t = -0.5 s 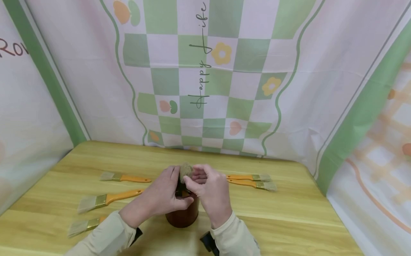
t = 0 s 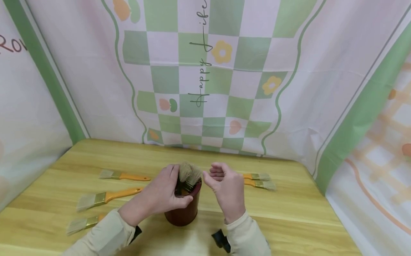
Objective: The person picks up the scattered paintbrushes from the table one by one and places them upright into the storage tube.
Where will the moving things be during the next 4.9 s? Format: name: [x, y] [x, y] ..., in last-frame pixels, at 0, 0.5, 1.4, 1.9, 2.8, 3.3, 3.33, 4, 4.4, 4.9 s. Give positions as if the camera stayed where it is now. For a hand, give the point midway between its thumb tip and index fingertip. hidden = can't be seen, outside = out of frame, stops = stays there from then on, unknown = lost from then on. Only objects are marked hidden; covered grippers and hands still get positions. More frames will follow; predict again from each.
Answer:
orange-handled paintbrush: [253, 183] [253, 183] [253, 183] [253, 183] [244, 179] [248, 188] [248, 188] [258, 192] [265, 175] [252, 159]
right hand: [215, 169] [231, 167] [248, 188] [260, 184] [263, 183] [264, 187] [265, 187] [270, 187] [273, 178] [259, 160]

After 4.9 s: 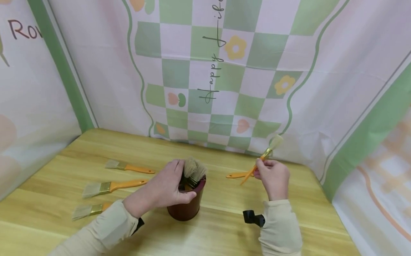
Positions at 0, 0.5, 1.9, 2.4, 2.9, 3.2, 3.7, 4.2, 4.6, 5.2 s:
orange-handled paintbrush: [262, 159] [241, 148] [188, 180] stops
right hand: [267, 161] [243, 151] [201, 168] [200, 167] [210, 167] [220, 166] [228, 166] [234, 167] [241, 172] [254, 173]

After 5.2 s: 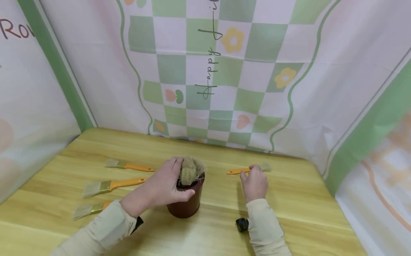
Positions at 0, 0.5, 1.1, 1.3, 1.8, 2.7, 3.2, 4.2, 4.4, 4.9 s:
orange-handled paintbrush: [247, 170] [247, 170] [247, 170] [247, 170] [245, 170] [254, 170] [250, 174] [227, 172] [225, 167] [223, 153]
right hand: [255, 170] [264, 174] [259, 172] [257, 171] [265, 173] [267, 175] [264, 180] [240, 175] [236, 170] [233, 155]

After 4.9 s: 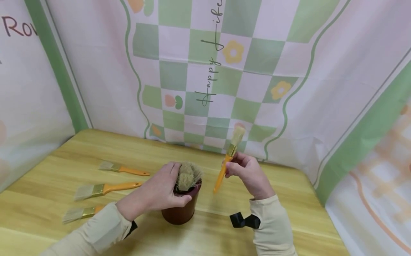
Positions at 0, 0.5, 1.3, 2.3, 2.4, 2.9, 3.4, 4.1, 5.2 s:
orange-handled paintbrush: [228, 159] [219, 156] [192, 170] [184, 187] stops
left hand: [194, 179] [194, 179] [195, 179] [196, 180] [195, 179] [195, 179] [194, 178] [192, 178] [162, 171]
right hand: [233, 162] [222, 161] [199, 175] [198, 182] [200, 181] [199, 181] [194, 177] [191, 176] [187, 178]

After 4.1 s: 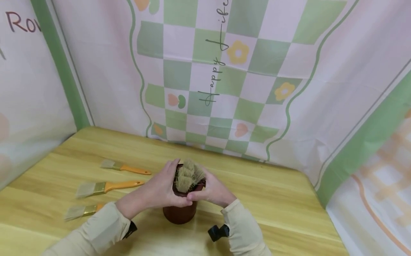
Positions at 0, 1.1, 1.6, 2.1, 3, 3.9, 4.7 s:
orange-handled paintbrush: [126, 167] [126, 167] [126, 167] [136, 172] [138, 179] [123, 166] [145, 138]
left hand: [195, 178] [164, 171] [136, 166] [131, 164] [135, 166] [124, 159] [143, 137]

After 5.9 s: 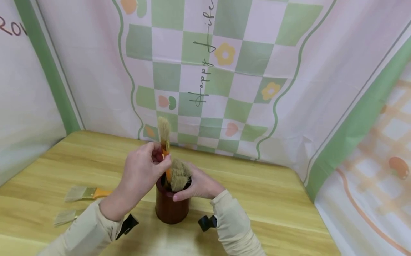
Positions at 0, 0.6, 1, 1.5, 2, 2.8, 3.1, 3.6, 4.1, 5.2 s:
orange-handled paintbrush: [166, 152] [175, 168] [168, 172] [168, 171] [167, 174] [159, 178] [158, 174] [162, 178] stops
left hand: [175, 156] [180, 172] [175, 173] [178, 172] [175, 179] [164, 184] [159, 180] [167, 183] [155, 176] [121, 183]
right hand: [176, 179] [175, 184] [176, 183] [175, 180] [177, 182] [179, 178] [182, 173] stops

